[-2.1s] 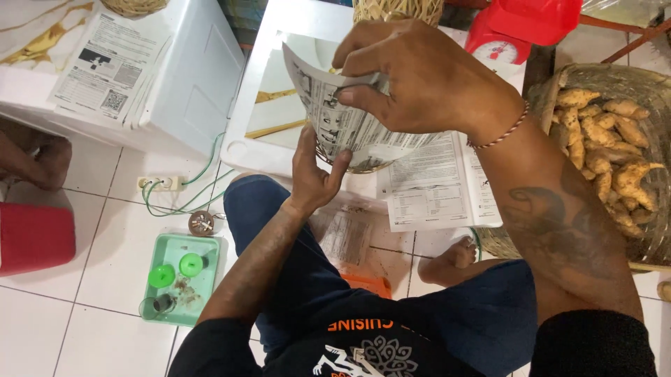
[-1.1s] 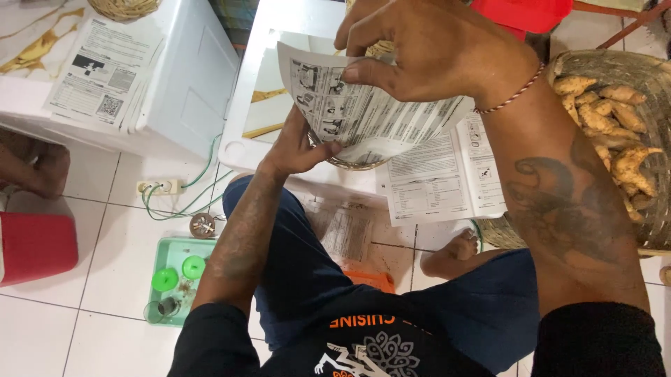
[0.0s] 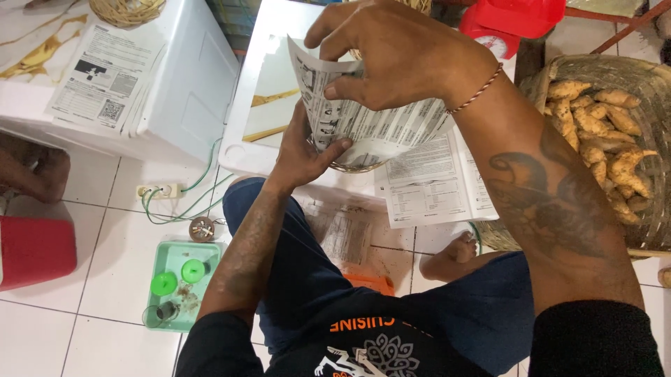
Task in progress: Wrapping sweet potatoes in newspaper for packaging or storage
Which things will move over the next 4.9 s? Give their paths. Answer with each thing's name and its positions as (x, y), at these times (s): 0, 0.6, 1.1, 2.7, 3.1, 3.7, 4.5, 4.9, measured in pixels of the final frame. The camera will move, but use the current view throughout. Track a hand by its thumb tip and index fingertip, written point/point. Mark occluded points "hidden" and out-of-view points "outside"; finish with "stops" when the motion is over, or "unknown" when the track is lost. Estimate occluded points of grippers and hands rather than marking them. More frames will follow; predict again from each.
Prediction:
printed newspaper sheet: (365, 117) (367, 116) (365, 112) (373, 111) (369, 93) (394, 90) (323, 79) (391, 138)
left hand: (347, 139)/(323, 93) (341, 138)/(333, 116) (333, 129)/(334, 130) (330, 103)/(325, 121) (313, 59)/(320, 62) (319, 33)/(309, 48) (463, 88)/(483, 60) (449, 76)/(485, 55)
right hand: (327, 94)/(336, 76) (319, 84)/(337, 76) (314, 70)/(341, 60) (317, 65)/(309, 9) unknown

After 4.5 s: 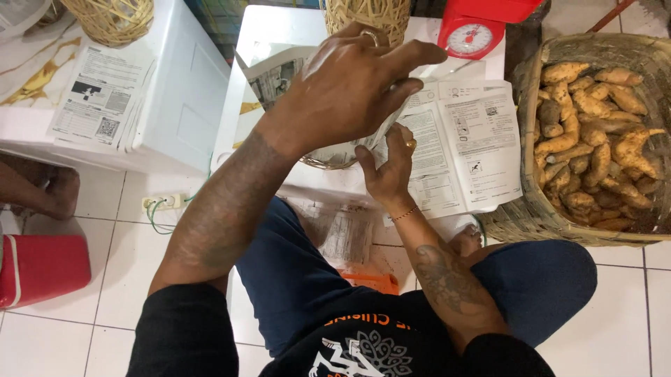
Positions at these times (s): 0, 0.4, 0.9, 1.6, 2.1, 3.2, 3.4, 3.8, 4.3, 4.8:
printed newspaper sheet: (288, 84) (363, 137) (351, 125) (342, 116) (315, 91) (344, 89) (336, 94) (335, 99) (333, 85) (330, 83)
left hand: (423, 83)/(438, 53) (404, 72)/(435, 48) (419, 45)/(438, 16) (401, 82)/(424, 17) (412, 113)/(399, 119) (313, 57)/(296, 63) (256, 142)/(243, 125) (304, 148)/(300, 130) (311, 150)/(289, 124) (311, 150)/(287, 127)
right hand: (361, 146)/(375, 132) (360, 153)/(380, 116) (373, 140)/(374, 127) (375, 133)/(374, 132) (377, 133)/(379, 138) (374, 133)/(375, 144) (379, 135)/(372, 133) (380, 139)/(375, 135) (383, 126)/(383, 132) (378, 139)/(384, 128)

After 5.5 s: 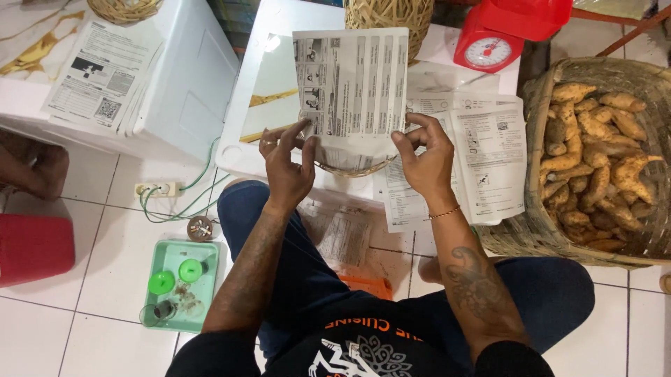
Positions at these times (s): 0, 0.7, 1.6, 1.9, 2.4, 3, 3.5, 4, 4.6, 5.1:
printed newspaper sheet: (351, 94) (352, 103) (353, 103) (353, 109) (358, 109) (354, 110) (352, 107) (355, 109) (354, 121) (355, 126)
left hand: (315, 139)/(306, 121) (317, 147)/(322, 135) (317, 149)/(337, 133) (317, 157)/(336, 122) (325, 127)/(327, 98) (325, 90)/(322, 79) (324, 87)/(324, 70) (337, 95)/(330, 71) (333, 80)/(328, 82) (324, 84)/(315, 71)
right hand: (397, 135)/(407, 118) (399, 141)/(399, 141) (394, 145)/(376, 142) (398, 150)/(374, 133) (400, 157)/(385, 114) (388, 115)/(385, 86) (388, 110)/(390, 80) (394, 93)/(396, 69) (395, 87)/(393, 76) (391, 90)/(399, 79)

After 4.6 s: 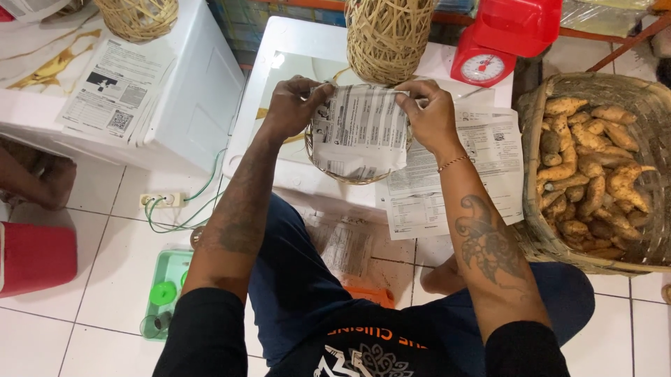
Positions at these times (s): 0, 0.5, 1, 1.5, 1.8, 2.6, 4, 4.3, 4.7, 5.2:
left hand: (340, 89)/(335, 92) (331, 94)/(323, 82) (333, 105)/(326, 103) (336, 115)/(335, 110) (339, 124)/(340, 113) (328, 103)/(324, 92) (335, 96)/(332, 90) (333, 89)/(321, 105) (325, 86)/(333, 91) (331, 92)/(328, 92)
right hand: (397, 96)/(396, 86) (394, 100)/(402, 89) (389, 106)/(398, 103) (377, 120)/(385, 106) (377, 127)/(388, 106) (386, 119)/(400, 94) (393, 101)/(396, 96) (399, 97)/(396, 102) (385, 85)/(386, 73) (354, 90)/(339, 98)

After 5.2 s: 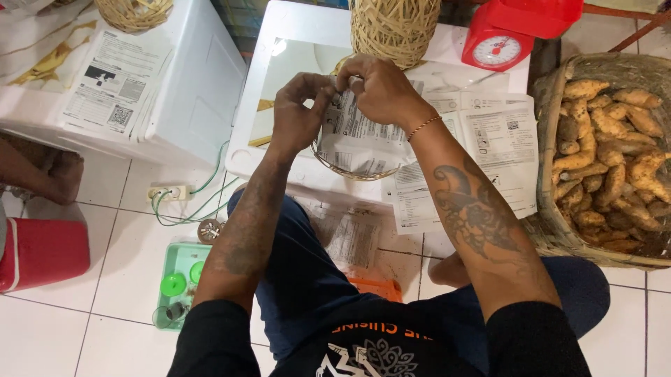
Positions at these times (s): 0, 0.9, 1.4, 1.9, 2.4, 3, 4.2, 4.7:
printed newspaper sheet: (362, 131) (362, 131) (370, 121) (373, 126) stops
left hand: (332, 86)/(329, 86) (332, 96)/(330, 105) (352, 91)/(346, 90) (380, 80)/(370, 67) (401, 72)/(420, 69) (409, 74)/(416, 82) (403, 83)/(388, 77) (348, 118)/(343, 82)
right hand: (357, 83)/(341, 92) (342, 81)/(357, 85) (413, 99)/(426, 76) (414, 103)/(410, 96) (410, 98)/(415, 83) (412, 99)/(415, 93) (403, 104)/(407, 107) (400, 103)/(404, 107)

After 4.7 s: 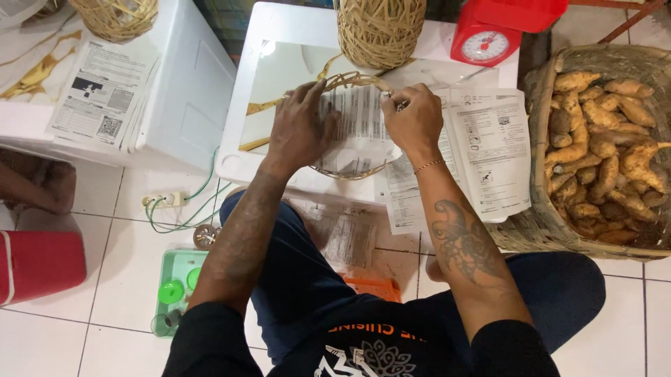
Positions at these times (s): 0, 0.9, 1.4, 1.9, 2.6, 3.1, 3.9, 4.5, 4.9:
left hand: (334, 118)/(327, 81) (332, 106)/(320, 85) (315, 108)/(303, 105) (317, 107)/(312, 98) (312, 93)/(313, 88) (319, 97)/(320, 90) (327, 156)/(315, 94) (327, 168)/(314, 96) (326, 166)/(307, 98)
right hand: (386, 101)/(391, 105) (388, 101)/(397, 108) (388, 93)/(396, 101) (387, 96)/(396, 104) (391, 103)/(394, 110) (386, 111)/(373, 89) (360, 149)/(374, 100) (388, 137)/(387, 109) (390, 127)/(389, 117)

